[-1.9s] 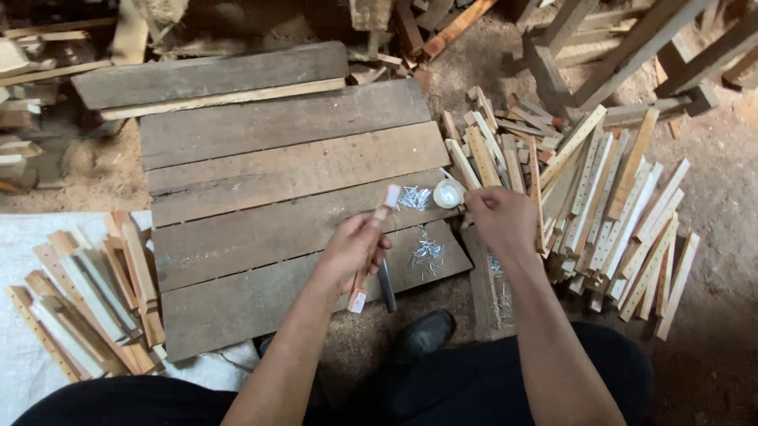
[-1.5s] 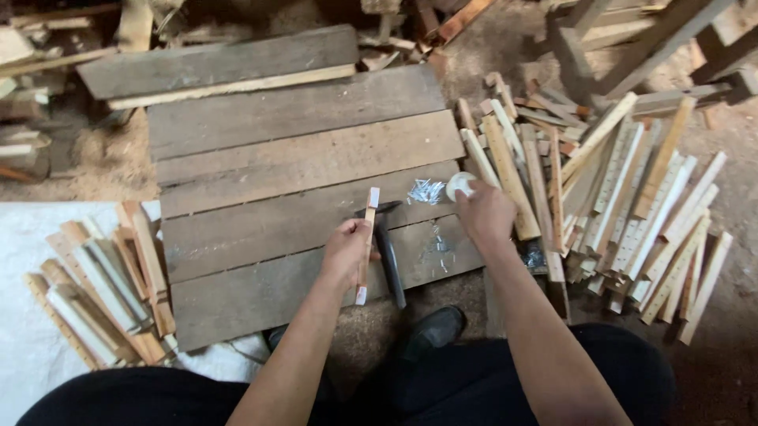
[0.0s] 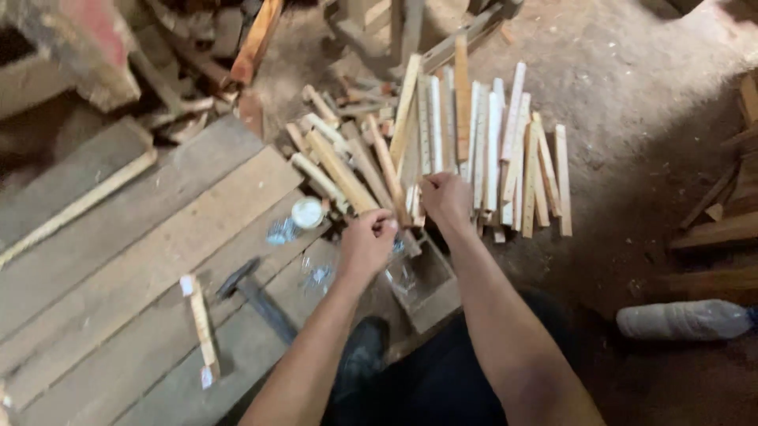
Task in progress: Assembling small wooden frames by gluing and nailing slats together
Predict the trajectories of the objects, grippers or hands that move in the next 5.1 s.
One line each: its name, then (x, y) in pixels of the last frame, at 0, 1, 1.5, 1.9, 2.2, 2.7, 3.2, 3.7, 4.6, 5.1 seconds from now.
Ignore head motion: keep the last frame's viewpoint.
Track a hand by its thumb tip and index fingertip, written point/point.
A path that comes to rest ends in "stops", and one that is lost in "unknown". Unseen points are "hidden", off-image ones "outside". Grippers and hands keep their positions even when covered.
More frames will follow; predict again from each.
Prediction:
short wooden slat with end blocks: (200, 329) (200, 329) (200, 329) (200, 329) (200, 329) (200, 329) (194, 331) (188, 333) (192, 321) (136, 326)
long pale slat with drilled holes: (424, 136) (305, 176) (177, 294) (149, 324) (142, 332) (170, 329) (182, 318) (120, 347) (188, 330) (118, 331)
left hand: (393, 222)/(392, 215) (305, 176)/(319, 176) (184, 294)/(189, 281) (157, 327)/(146, 319) (141, 336)/(147, 319) (160, 331)/(170, 318) (177, 325)/(183, 312) (122, 351)/(126, 339) (160, 329)/(177, 324) (116, 320)/(139, 322)
right hand: (421, 188)/(419, 193) (325, 266)/(331, 274) (213, 352)/(226, 355) (198, 353)/(200, 368) (184, 343)/(192, 331) (193, 333)/(195, 331) (198, 334)/(206, 347) (171, 356)/(211, 346) (206, 318)/(203, 315) (213, 378)/(212, 328)

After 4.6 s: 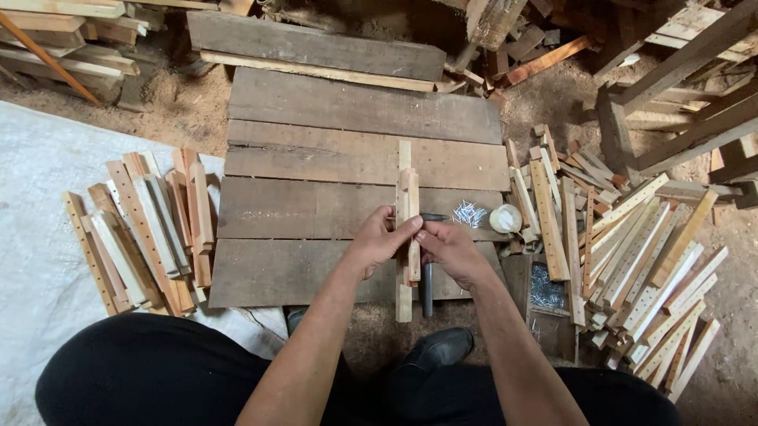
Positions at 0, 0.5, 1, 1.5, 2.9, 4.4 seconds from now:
short wooden slat with end blocks: (413, 227) (400, 202) (404, 201) (409, 200) (414, 201) (396, 228)
long pale slat with drilled holes: (403, 231) (384, 194) (387, 189) (392, 183) (393, 186) (385, 223)
left hand: (412, 217)/(397, 219) (403, 189)/(389, 198) (407, 187)/(393, 190) (419, 193)/(397, 190) (414, 188)/(399, 190) (370, 175)/(383, 162)
right hand: (417, 233)/(407, 227) (413, 281)/(430, 246) (420, 271)/(432, 257) (416, 271)/(425, 256) (424, 263)/(436, 254) (415, 285)/(396, 283)

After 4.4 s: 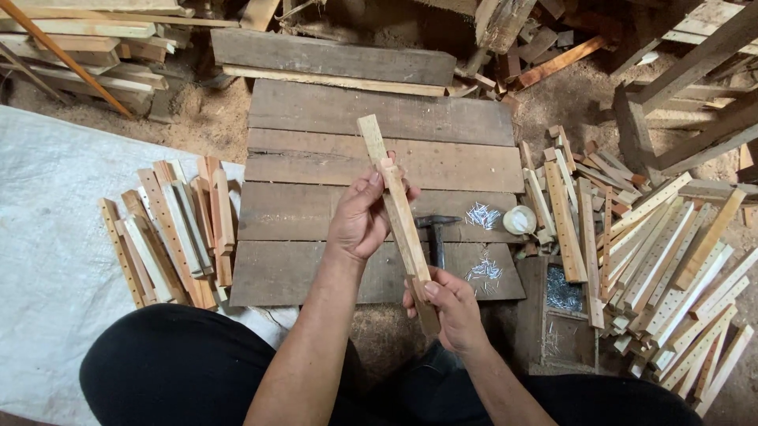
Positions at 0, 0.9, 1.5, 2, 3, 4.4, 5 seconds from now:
short wooden slat with end blocks: (405, 225) (418, 194) (420, 194) (436, 231) (415, 296) (442, 209) (398, 203)
long pale slat with drilled holes: (396, 222) (415, 199) (416, 199) (430, 226) (401, 286) (420, 202) (398, 218)
left hand: (380, 175)/(393, 163) (439, 201)/(432, 200) (440, 201)/(431, 199) (457, 241)/(449, 230) (404, 237)/(414, 218) (412, 208)/(439, 214) (408, 218)/(392, 219)
right hand: (426, 284)/(407, 282) (433, 269)/(434, 245) (432, 270)/(433, 245) (433, 207)/(434, 194) (406, 280)/(403, 266) (460, 185)/(424, 166) (415, 185)/(416, 191)

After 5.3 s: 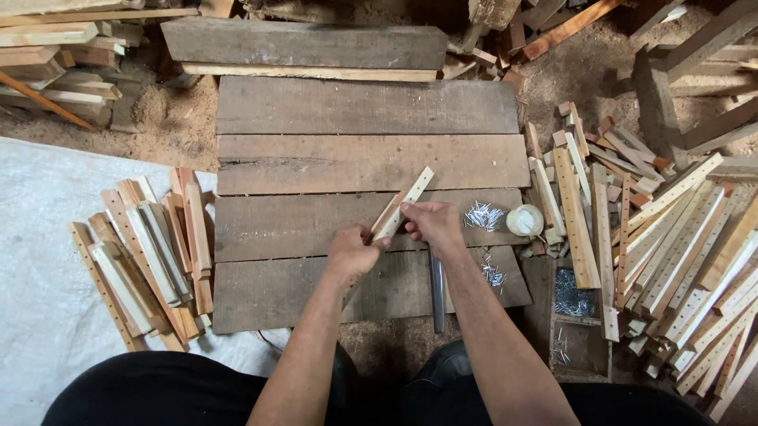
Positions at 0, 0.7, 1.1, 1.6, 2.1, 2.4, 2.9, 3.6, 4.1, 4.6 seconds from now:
long pale slat with drilled holes: (385, 234) (372, 230) stops
dark hammer: (436, 275) (436, 275) (436, 275) (436, 275) (436, 275) (436, 275) (444, 281) (450, 254) (455, 224) (426, 218)
small steel nail: hidden hidden hidden hidden (475, 227) (459, 224) (430, 213) (392, 197) hidden hidden
left hand: (390, 240)/(376, 241) (379, 232)/(377, 225) (403, 214)/(389, 196) (463, 230)/(460, 218) (449, 227)/(450, 214) (458, 225)/(454, 219) (407, 215)/(412, 216) (392, 199)/(394, 196) stops
right hand: (400, 207)/(407, 210) (386, 206)/(399, 209) (431, 203)/(433, 201) (477, 221)/(477, 220) (484, 220)/(482, 221) (469, 226)/(465, 225) (435, 233)/(433, 234) (440, 253)/(438, 258) (442, 238)/(449, 219) (431, 237)/(429, 208)

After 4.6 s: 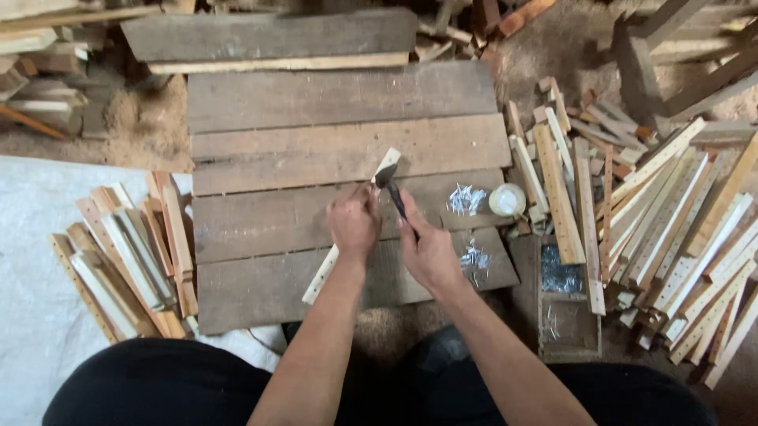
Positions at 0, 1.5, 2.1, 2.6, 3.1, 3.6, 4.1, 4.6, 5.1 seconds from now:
long pale slat with drilled holes: (352, 225) (363, 205) (363, 206) (363, 204) (363, 202) (364, 203) (333, 203) (325, 215) (341, 255)
dark hammer: (398, 204) (400, 201) (393, 210) (395, 202) (389, 207) (407, 217) (425, 259) stops
left hand: (371, 193)/(373, 190) (368, 199)/(371, 196) (364, 194)/(370, 203) (365, 195)/(372, 195) (365, 199)/(369, 208) (364, 199)/(369, 199) (320, 191)/(310, 179) (366, 227)/(380, 219) (382, 226)/(367, 223)
right hand: (406, 223)/(403, 194) (404, 219)/(403, 192) (392, 225)/(396, 199) (392, 221)/(396, 194) (389, 223)/(392, 191) (403, 228)/(413, 200) (377, 245)/(387, 235) (397, 217)/(406, 213) (465, 213)/(467, 212)

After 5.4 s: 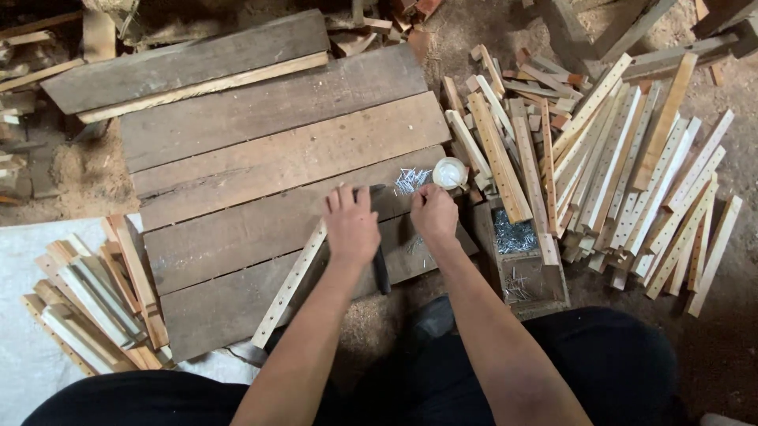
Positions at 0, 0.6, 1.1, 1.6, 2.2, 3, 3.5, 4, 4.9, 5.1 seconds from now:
long pale slat with drilled holes: (302, 266) (325, 262) (301, 226) (281, 254) (276, 251) (280, 251) stops
dark hammer: (379, 254) (379, 254) (379, 254) (379, 254) (379, 254) (376, 210) (323, 236) (323, 235) (315, 235) (315, 233)
small steel nail: hidden hidden (343, 203) (320, 212) (311, 213) hidden hidden hidden hidden hidden
left hand: (374, 212)/(366, 192) (373, 221)/(370, 207) (306, 220)/(303, 210) (297, 227)/(302, 221) (306, 217)/(308, 216) (309, 220)/(312, 218) (313, 222)/(315, 220) (311, 224)/(315, 220) (318, 231)/(312, 226) (317, 231)/(310, 229)
right hand: (416, 196)/(418, 196) (410, 198)/(413, 195) (344, 207)/(342, 202) (324, 217)/(318, 208) (318, 217)/(322, 202) (364, 224)/(378, 221) (333, 258)/(327, 230) (334, 258)/(327, 229) (328, 257)/(318, 227) (326, 251)/(317, 222)

